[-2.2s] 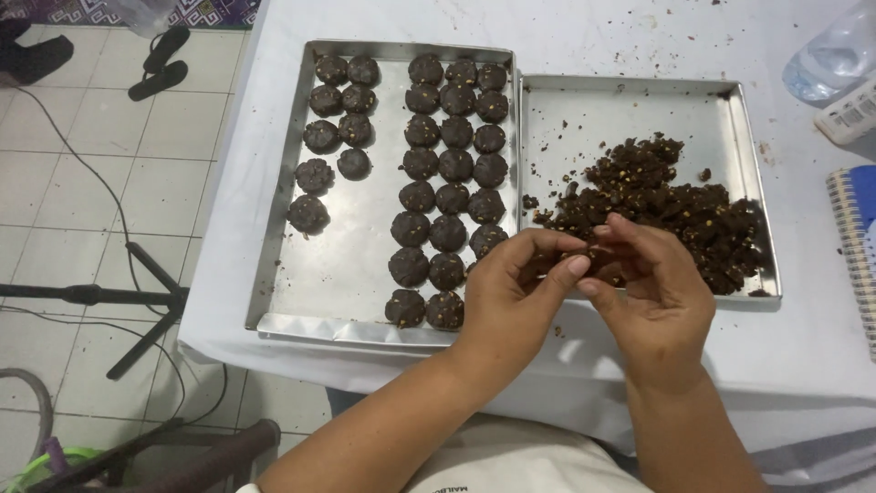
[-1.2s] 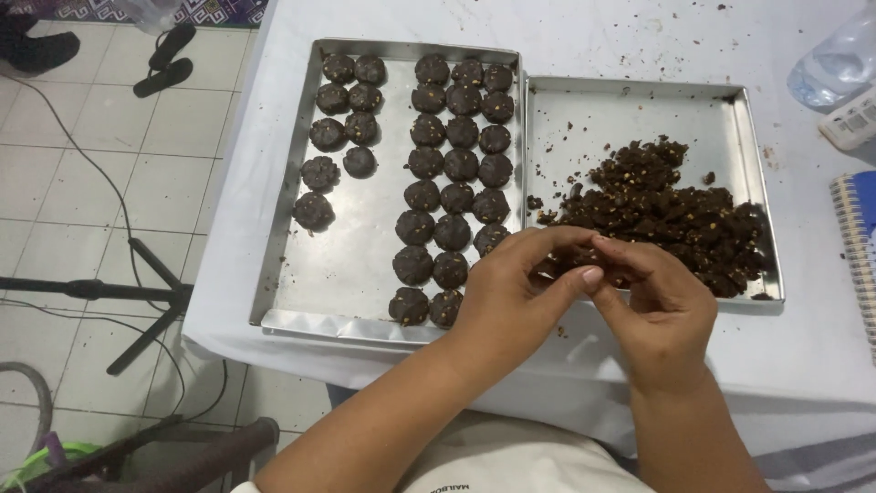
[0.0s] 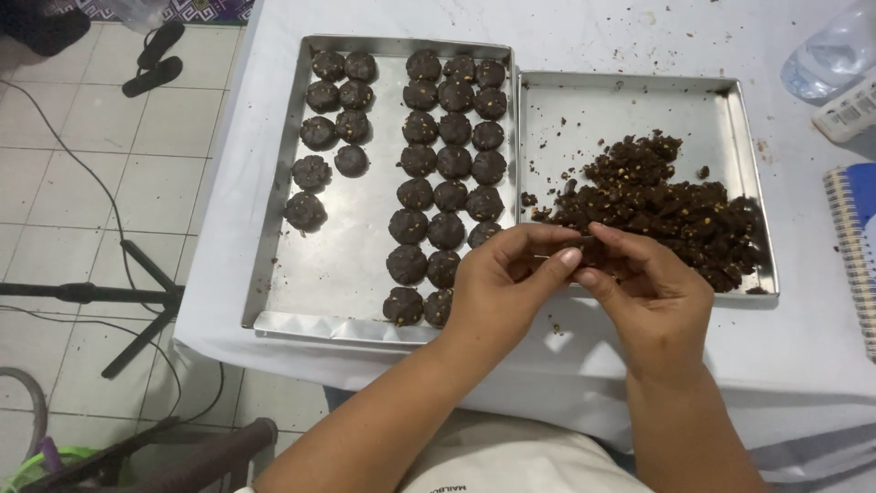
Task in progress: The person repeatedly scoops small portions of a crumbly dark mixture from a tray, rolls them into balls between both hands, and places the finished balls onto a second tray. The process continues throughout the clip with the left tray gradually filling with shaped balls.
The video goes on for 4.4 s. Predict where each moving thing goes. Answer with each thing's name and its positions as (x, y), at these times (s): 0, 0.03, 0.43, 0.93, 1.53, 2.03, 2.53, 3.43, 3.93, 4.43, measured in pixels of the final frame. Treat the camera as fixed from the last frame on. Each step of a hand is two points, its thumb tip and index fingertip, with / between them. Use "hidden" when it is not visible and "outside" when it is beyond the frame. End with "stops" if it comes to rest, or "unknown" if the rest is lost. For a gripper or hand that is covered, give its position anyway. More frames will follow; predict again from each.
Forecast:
dark chocolate dough ball: (580, 251) (580, 251) (582, 257) (380, 266) (362, 306) stops
dark chocolate dough ball: (304, 211) (304, 211) (304, 211) (304, 211) (304, 211) (305, 214) (308, 218) (557, 282) (563, 278) (565, 259)
left hand: (575, 258)/(573, 237) (574, 257)/(573, 242) (581, 261)/(581, 251) (385, 258)/(389, 238) (361, 297)/(363, 289) (293, 217)/(290, 199) (319, 234)/(292, 214) (554, 290)/(548, 271) (572, 284)/(571, 270) (564, 268)/(571, 248)
right hand: (582, 274)/(604, 229) (582, 274)/(604, 230) (590, 270)/(612, 240) (603, 258)/(610, 224) (600, 257)/(606, 226) (598, 261)/(606, 229) (598, 263)/(603, 233) (571, 299)/(581, 255) (573, 293)/(592, 269) (571, 295)/(591, 235)

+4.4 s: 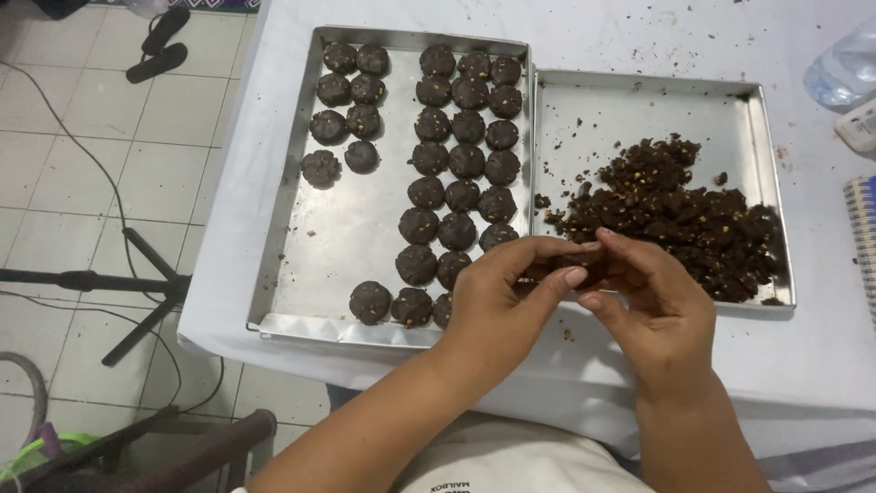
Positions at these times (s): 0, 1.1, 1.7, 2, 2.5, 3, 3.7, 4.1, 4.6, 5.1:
left hand: (581, 273)/(588, 252) (577, 261)/(575, 251) (588, 276)/(582, 252) (587, 270)/(580, 249) (577, 254)/(564, 238) (596, 262)/(586, 247) (598, 270)/(593, 262) (586, 275)/(579, 259) (591, 273)/(586, 258) (588, 269)/(583, 253)
right hand: (584, 300)/(608, 239) (591, 272)/(603, 249) (599, 270)/(610, 255) (612, 263)/(619, 246) (583, 289)/(610, 226) (600, 275)/(615, 244) (599, 273)/(606, 257) (590, 275)/(592, 253) (598, 271)/(599, 253) (587, 271)/(597, 261)

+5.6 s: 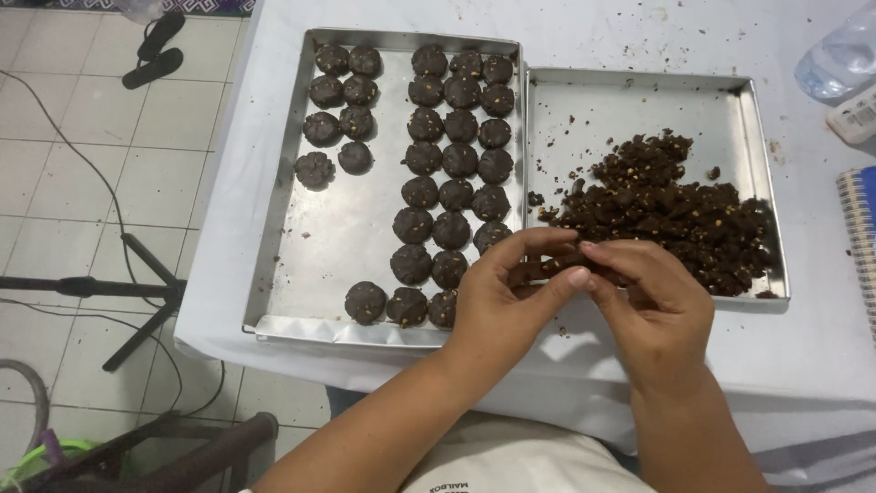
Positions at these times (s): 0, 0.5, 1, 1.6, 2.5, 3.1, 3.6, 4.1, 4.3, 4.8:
dark chocolate dough ball: (575, 257) (577, 273) (582, 270) (580, 265) (563, 249) (557, 262) (566, 255) (561, 291) (554, 296) (551, 302)
left hand: (591, 270)/(576, 238) (583, 276)/(578, 264) (575, 270)/(576, 261) (573, 262)/(571, 248) (552, 250)/(549, 214) (566, 267)/(554, 241) (578, 267)/(553, 238) (572, 302)/(555, 245) (563, 297)/(549, 246) (559, 298)/(552, 249)
right hand: (582, 272)/(592, 247) (582, 284)/(597, 268) (580, 283)/(595, 255) (575, 277)/(593, 244) (599, 257)/(601, 241) (578, 289)/(594, 241) (590, 281)/(595, 232) (565, 330)/(579, 256) (553, 328)/(562, 270) (550, 334)/(557, 275)

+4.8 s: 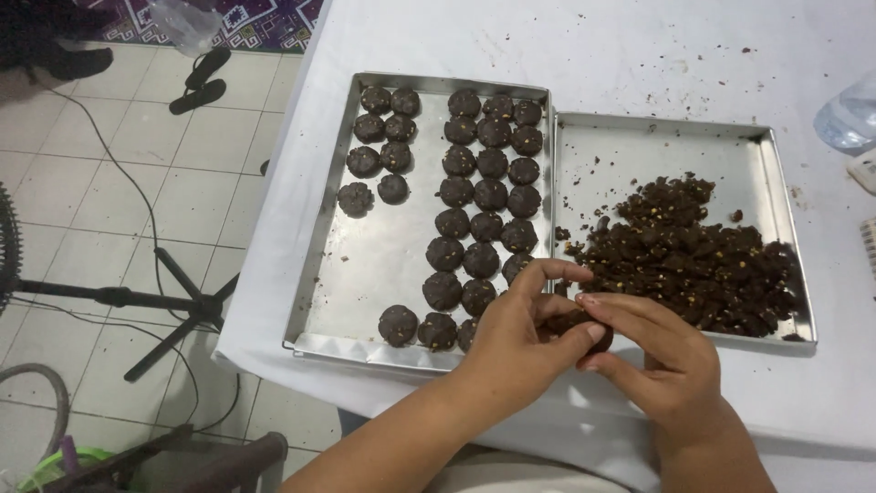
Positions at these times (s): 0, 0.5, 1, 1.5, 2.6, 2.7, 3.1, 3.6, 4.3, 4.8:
dark chocolate dough ball: (586, 333) (348, 204) (192, 180) (378, 257) (408, 284) stops
dark chocolate dough ball: (355, 199) (355, 199) (355, 199) (355, 199) (355, 199) (355, 199) (355, 199) (358, 198) (558, 295) (595, 294)
left hand: (598, 328)/(590, 281) (349, 199)/(287, 138) (207, 181)/(175, 147) (386, 246)/(397, 237) (415, 284)/(419, 268) (415, 284)/(418, 268) (334, 202)/(349, 184) (357, 210)/(358, 175) (553, 301)/(550, 266) (595, 306)/(596, 285)
right hand: (585, 363)/(593, 306) (601, 335)/(618, 280) (597, 332)/(602, 284) (592, 328)/(590, 291) (579, 329)/(575, 289) (578, 328)/(575, 288) (580, 329)/(578, 290) (579, 334)/(577, 292) (589, 328)/(604, 270) (609, 308)/(611, 286)

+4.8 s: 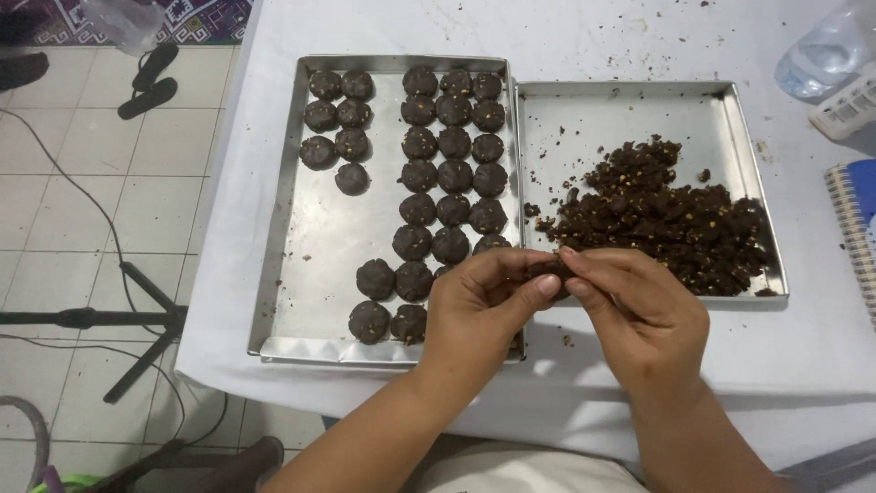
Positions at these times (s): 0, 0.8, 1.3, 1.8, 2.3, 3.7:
dark chocolate dough ball: (554, 271) (550, 282) (562, 281) (537, 281) (363, 238) (370, 246)
dark chocolate dough ball: (352, 178) (352, 178) (352, 178) (352, 178) (352, 178) (410, 192)
left hand: (554, 283)/(556, 261) (555, 285)/(556, 270) (555, 288)/(558, 269) (538, 286)/(538, 266) (366, 231)/(359, 222) (422, 210)/(419, 182)
right hand: (570, 285)/(570, 261) (561, 294)/(571, 271) (563, 303)/(579, 266) (578, 302)/(595, 236) (589, 275)/(594, 236) (579, 284)/(583, 238)

